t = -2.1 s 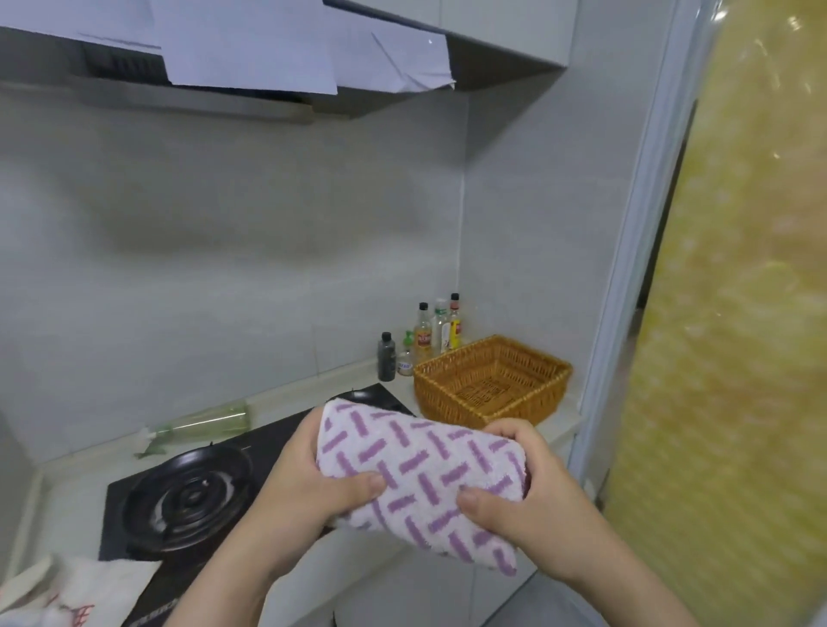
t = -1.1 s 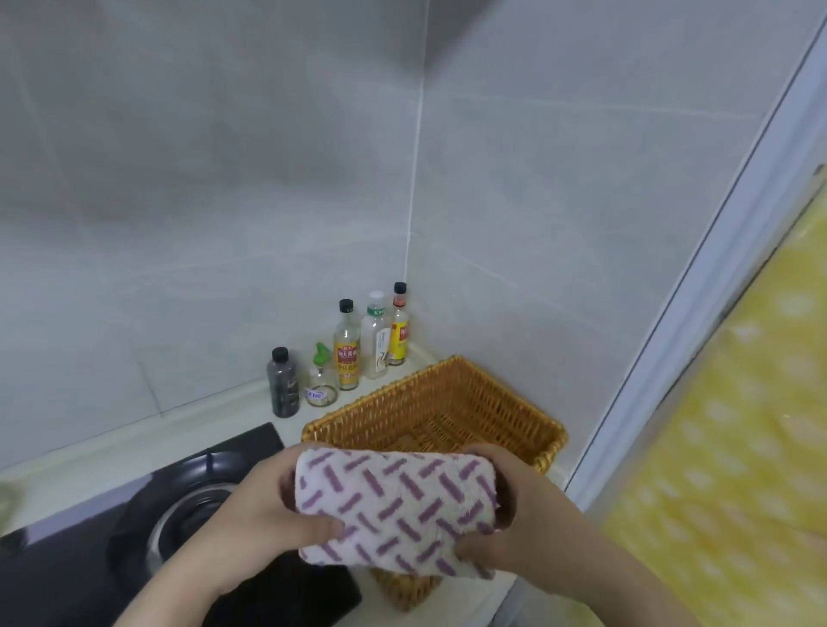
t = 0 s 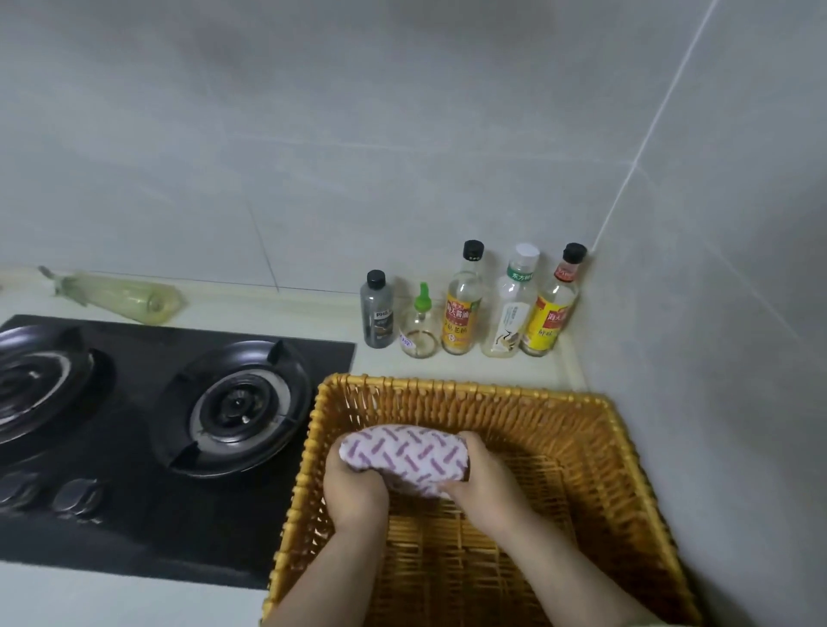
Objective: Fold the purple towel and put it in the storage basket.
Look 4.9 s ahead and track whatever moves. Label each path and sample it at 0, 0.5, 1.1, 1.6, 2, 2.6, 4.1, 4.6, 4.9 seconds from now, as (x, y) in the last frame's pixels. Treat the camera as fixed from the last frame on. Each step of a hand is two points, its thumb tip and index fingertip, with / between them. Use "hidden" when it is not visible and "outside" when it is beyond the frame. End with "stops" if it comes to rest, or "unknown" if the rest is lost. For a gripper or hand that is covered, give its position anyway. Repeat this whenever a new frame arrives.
purple and white patterned towel: (404, 458) (406, 448) (410, 438) stops
left hand: (361, 458)/(359, 433) (335, 468)/(373, 472) (355, 446)/(385, 439) (360, 458)/(382, 453) (358, 451)/(389, 438) (367, 451)/(386, 433) (363, 442)/(367, 425) (373, 448)/(367, 443) (384, 456)/(377, 451)
right hand: (439, 481)/(452, 434) (438, 471)/(443, 434) (434, 460)/(453, 430) (443, 467)/(440, 410) (443, 467)/(447, 414) (433, 456)/(446, 415) (458, 452)/(455, 415) (453, 453)/(455, 410) (460, 449)/(461, 411)

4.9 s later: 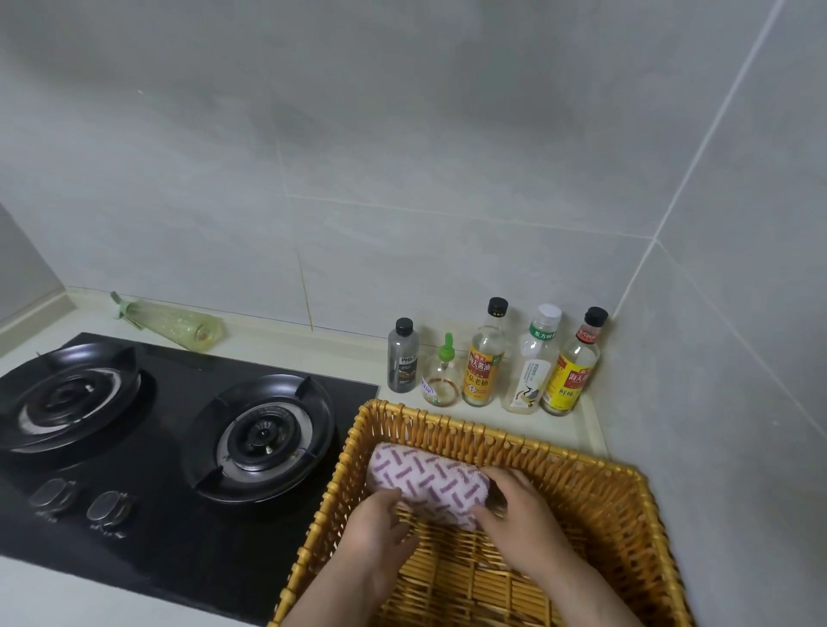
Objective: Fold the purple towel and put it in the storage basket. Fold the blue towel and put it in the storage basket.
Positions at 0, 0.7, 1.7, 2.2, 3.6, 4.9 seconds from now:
purple and white patterned towel: (428, 482) (402, 532) hidden hidden hidden hidden
left hand: (399, 499)/(391, 494) outside/(26, 578) unknown
right hand: (473, 502)/(477, 463) (310, 481)/(292, 472) unknown

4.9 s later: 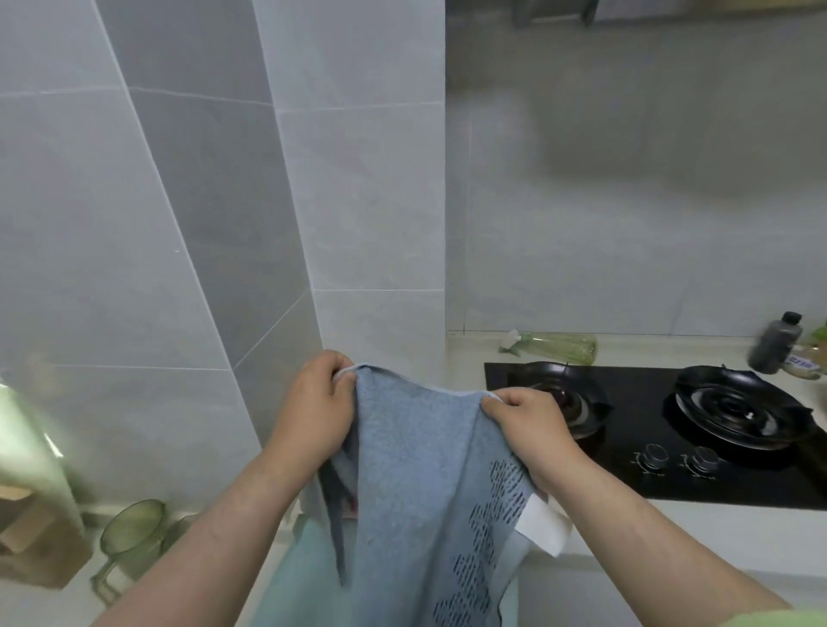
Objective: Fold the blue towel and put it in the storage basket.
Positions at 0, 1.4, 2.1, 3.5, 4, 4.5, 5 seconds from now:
blue towel with striped border: (426, 498) outside outside outside outside outside outside
left hand: (346, 367)/(353, 383) (323, 583)/(325, 594) (308, 569)/(310, 596) outside outside outside outside
right hand: (484, 399)/(485, 422) (418, 616)/outside (383, 624)/outside outside outside outside outside

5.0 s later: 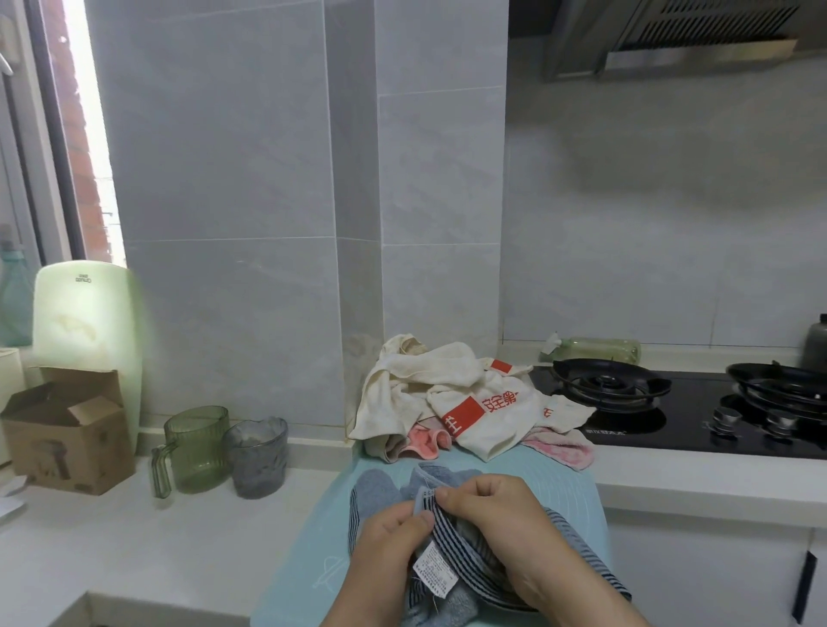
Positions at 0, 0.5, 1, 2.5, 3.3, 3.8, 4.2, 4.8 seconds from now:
blue towel with striped border: (450, 549) (447, 510) (405, 435) (436, 398) (487, 356) (495, 359) (477, 375) (458, 442)
left hand: (441, 512)/(456, 521) (385, 421)/(404, 437) (334, 301)/(350, 308) (326, 241)/(342, 241) (310, 222)/(327, 206) (312, 214)/(328, 207) (285, 209)/(298, 201) (298, 277)/(309, 289)
right hand: (432, 495)/(449, 513) (510, 506)/(491, 516) (510, 436)/(546, 434) (611, 362)/(614, 373) (657, 236)/(663, 233) (673, 210)/(671, 198) (692, 190)/(692, 180) (625, 290)/(627, 288)

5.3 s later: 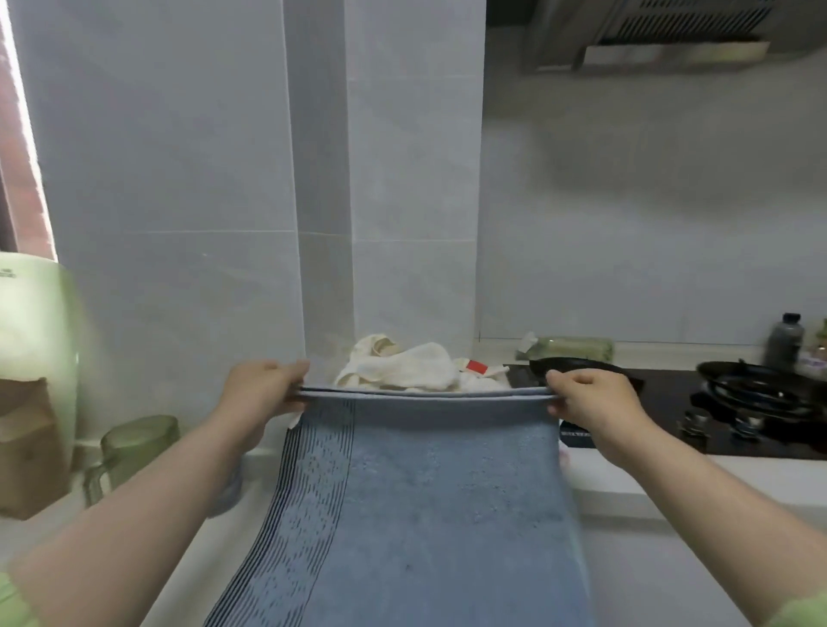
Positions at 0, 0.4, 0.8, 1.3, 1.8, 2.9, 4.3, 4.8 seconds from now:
blue towel with striped border: (420, 517) (417, 583) (408, 598) (408, 608) (412, 612) (414, 602) (468, 563) (496, 559)
left hand: (307, 373)/(300, 379) (269, 494)/(264, 480) (222, 613)/(221, 584) outside/(244, 616) (230, 590)/(239, 555) (298, 520)/(288, 519) (426, 602)/(407, 517) (501, 580)/(486, 511)
right hand: (549, 376)/(547, 388) (571, 499)/(571, 488) outside outside outside/(575, 592) (547, 543)/(554, 568) (591, 549)/(576, 536) (626, 521)/(606, 512)

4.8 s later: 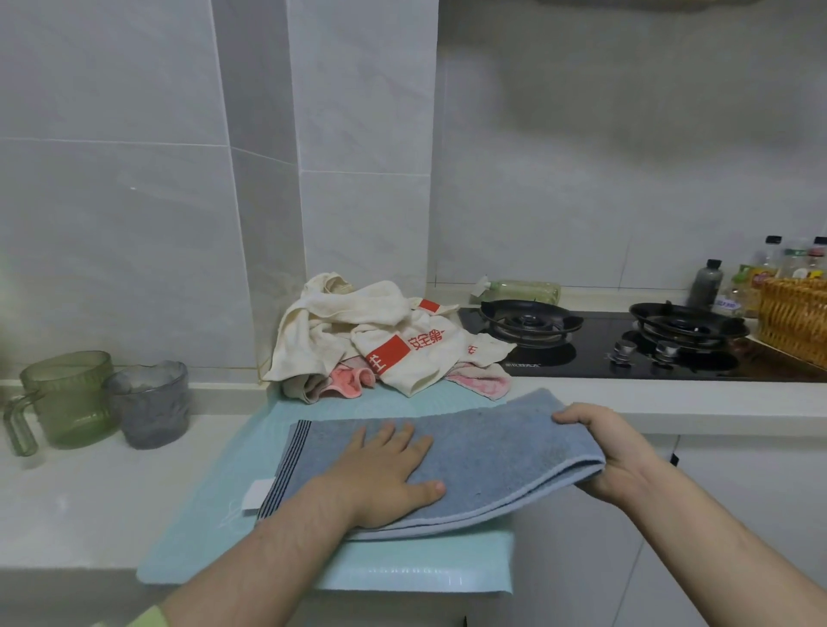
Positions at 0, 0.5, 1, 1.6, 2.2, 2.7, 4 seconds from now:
blue towel with striped border: (437, 465) (389, 474) (355, 484) (366, 469) (345, 469) (350, 470) (342, 469)
left hand: (440, 481)/(430, 428) (312, 393)/(336, 406) (263, 425)/(288, 448) (338, 451)/(330, 455) (282, 457)/(293, 455) (305, 475)/(307, 439) (272, 455)/(273, 461)
right hand: (550, 425)/(535, 421) (427, 361)/(422, 353) (322, 420)/(342, 396) (415, 499)/(406, 441) (411, 510)/(383, 459) (410, 492)/(395, 475) (411, 479)/(413, 494)

